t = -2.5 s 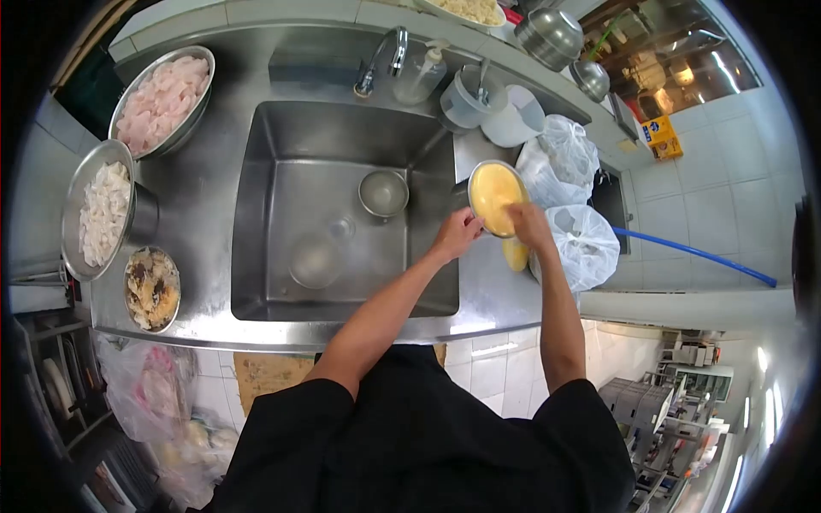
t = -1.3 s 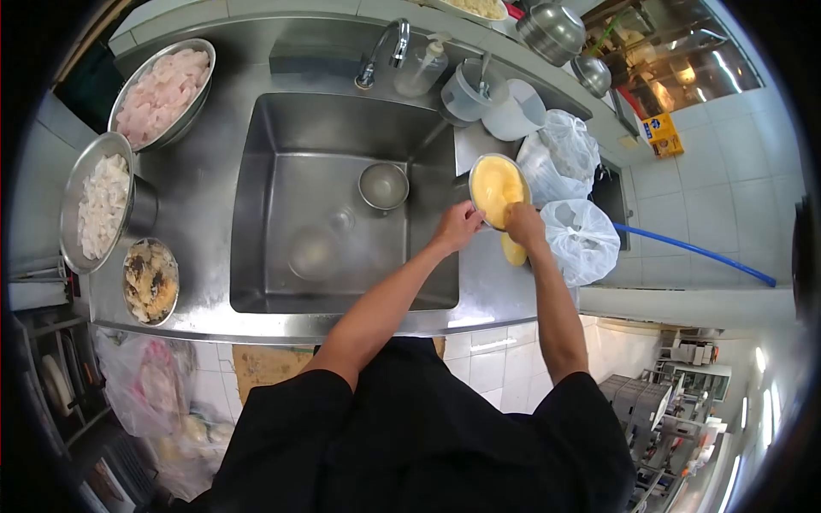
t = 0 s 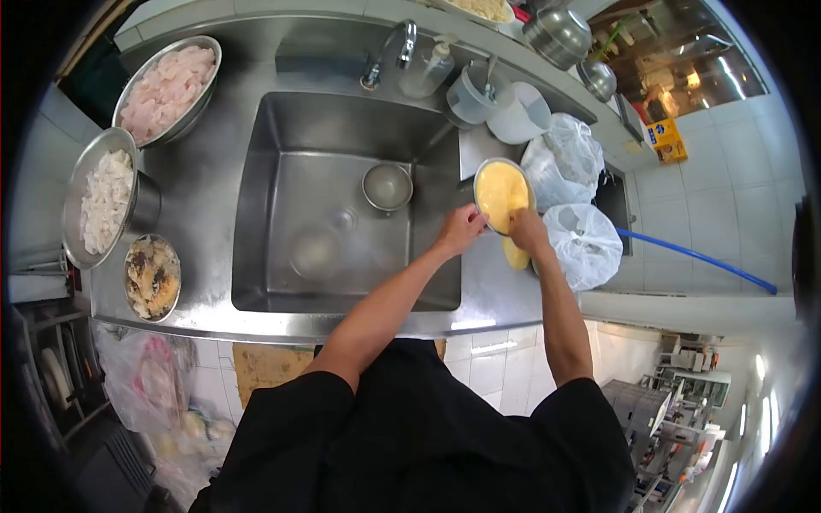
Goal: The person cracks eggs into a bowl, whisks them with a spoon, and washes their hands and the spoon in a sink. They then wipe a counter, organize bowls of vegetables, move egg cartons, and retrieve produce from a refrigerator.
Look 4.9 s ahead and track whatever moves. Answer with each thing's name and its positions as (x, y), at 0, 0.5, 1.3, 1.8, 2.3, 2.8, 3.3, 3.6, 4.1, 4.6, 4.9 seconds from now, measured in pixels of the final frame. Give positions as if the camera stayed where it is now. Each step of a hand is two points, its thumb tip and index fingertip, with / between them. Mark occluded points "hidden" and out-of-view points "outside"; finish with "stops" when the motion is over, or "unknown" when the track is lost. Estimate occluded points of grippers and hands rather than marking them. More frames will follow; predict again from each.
metal spoon: (509, 201) hidden hidden hidden (508, 202) hidden hidden hidden (506, 201) (548, 190) (539, 192)
right hand: (513, 219)/(511, 220) (514, 217)/(513, 220) (514, 211)/(514, 215) (515, 212)/(511, 214) (513, 217)/(510, 220) (511, 216)/(510, 221) (513, 221)/(509, 222) (520, 211)/(516, 211) (510, 217)/(507, 220) (578, 214)/(571, 210) (563, 217)/(559, 212)

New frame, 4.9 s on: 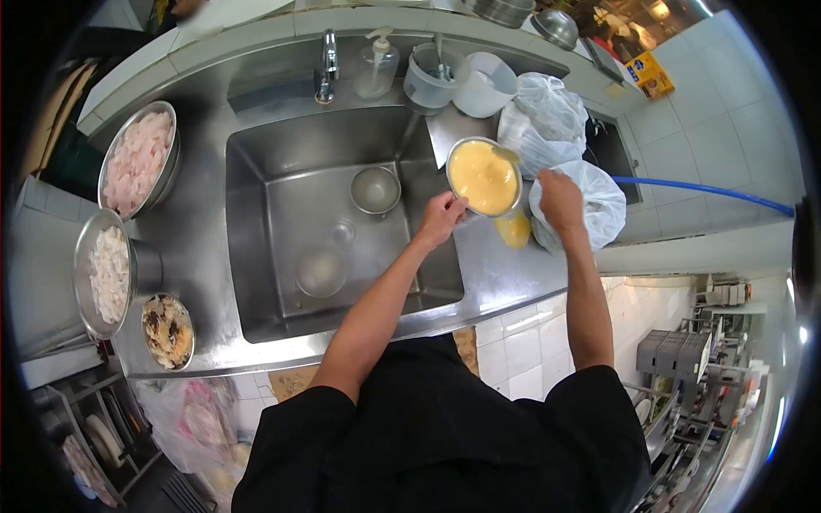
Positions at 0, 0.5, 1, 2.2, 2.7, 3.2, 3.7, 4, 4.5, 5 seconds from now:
steel pot of beaten eggs: (484, 178) (483, 177) (483, 177) (478, 153) stops
metal spoon: (516, 162) (500, 191) (494, 198) (503, 163) (441, 161) (347, 186) (328, 213) (348, 190) (341, 205) (334, 220)
left hand: (467, 198)/(462, 211) (467, 198)/(463, 211) (466, 199)/(462, 211) (422, 168)/(423, 166) (319, 124)/(300, 101) (292, 203)/(285, 193) (319, 213)/(326, 211) (338, 165)/(334, 160) (341, 159)/(349, 159) (360, 169)/(366, 168)
right hand: (547, 182)/(542, 177) (513, 200)/(513, 204) (509, 208)/(509, 210) (522, 200)/(519, 188) (455, 208)/(453, 196) (355, 210)/(354, 203) (334, 139)/(337, 143) (360, 213)/(355, 205) (353, 176)/(351, 163) (533, 247)/(535, 230)

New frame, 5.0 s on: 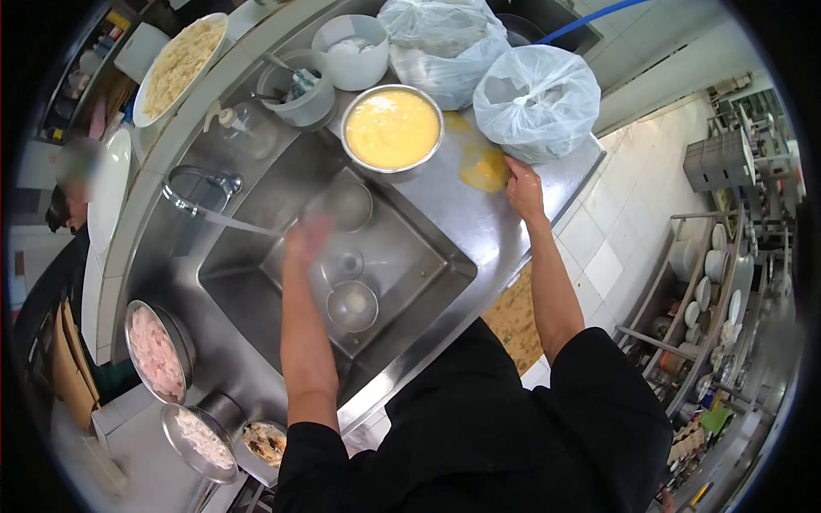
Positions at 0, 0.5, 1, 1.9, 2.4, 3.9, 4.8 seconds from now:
metal spoon: (322, 277) (327, 289) (324, 308) (336, 335) (344, 343) hidden hidden
left hand: (309, 220)/(315, 212) (306, 236)/(311, 229) (301, 258)/(308, 254) (308, 287)/(314, 280) (322, 297)/(327, 288) (247, 250)/(263, 240) (305, 230)/(313, 228)
right hand: (516, 177)/(507, 157) (520, 176)/(519, 158) (481, 186)/(494, 147) (448, 154)/(446, 120) (442, 158)/(434, 130) (257, 219)/(257, 224) (454, 144)/(459, 119)

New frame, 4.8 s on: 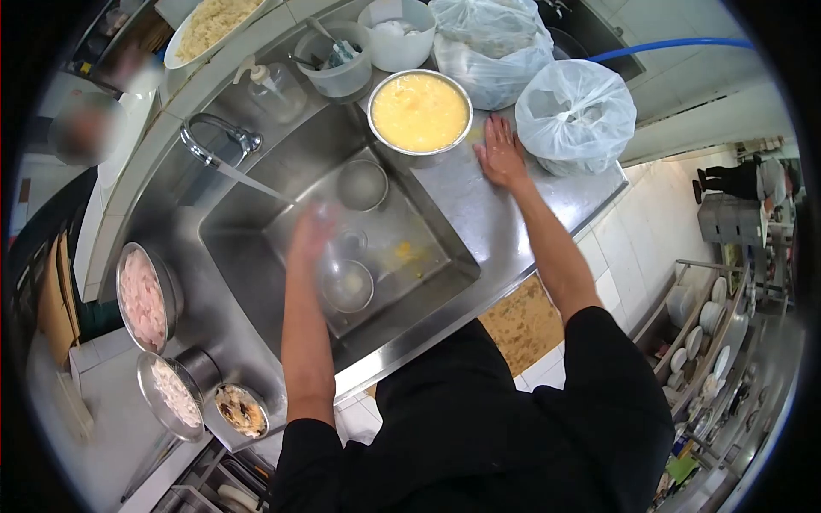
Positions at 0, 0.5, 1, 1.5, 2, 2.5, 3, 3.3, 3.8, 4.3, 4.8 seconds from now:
metal spoon: hidden hidden (297, 192) (306, 171) (301, 178) (268, 198) (289, 54) (309, 36) hidden hidden hidden
left hand: (316, 201)/(324, 200) (318, 212)/(326, 211) (302, 198)/(305, 192) (301, 174)/(304, 178) (302, 190)/(306, 164) (271, 191)/(273, 187) (290, 151)/(311, 147) (288, 144)/(302, 142) (274, 206)/(293, 192) (264, 169)/(272, 161) (267, 176)/(258, 161)
right hand: (482, 143)/(491, 120) (473, 156)/(473, 121) (447, 192)/(455, 154) (400, 228)/(417, 184) (379, 229)/(398, 190) (271, 194)/(279, 194) (316, 65)/(322, 69) (324, 1)/(326, 1) (258, 158)/(256, 159) (315, 208)/(313, 215) (440, 224)/(442, 226)

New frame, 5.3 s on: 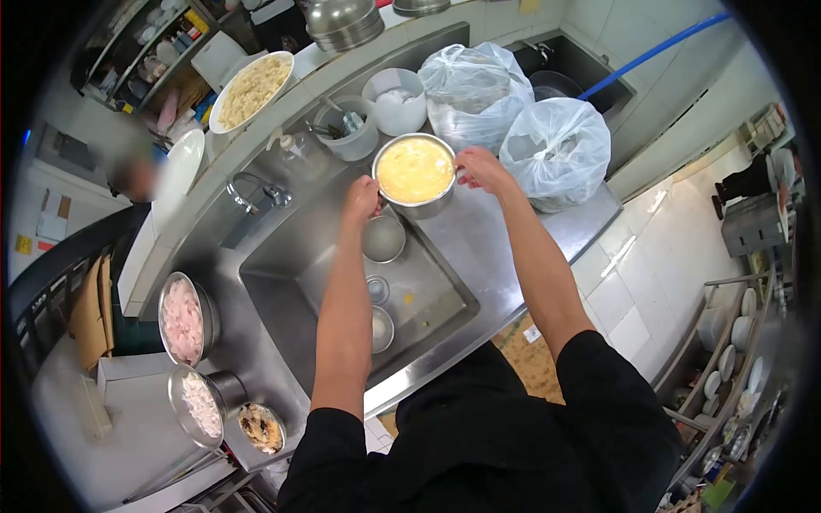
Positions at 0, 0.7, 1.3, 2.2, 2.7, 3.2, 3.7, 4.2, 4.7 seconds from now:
steel pot of beaten eggs: (414, 173) (416, 228) (490, 329) (596, 448) (645, 497) outside outside outside outside
left hand: (379, 180)/(381, 190) (379, 242)/(384, 249) (453, 336)/(448, 345) (589, 440)/(581, 445) (651, 487)/(645, 487) outside outside unknown
right hand: (455, 160)/(453, 164) (455, 213)/(456, 212) (538, 347)/(542, 336) (605, 476)/(601, 473) outside outside outside outside outside

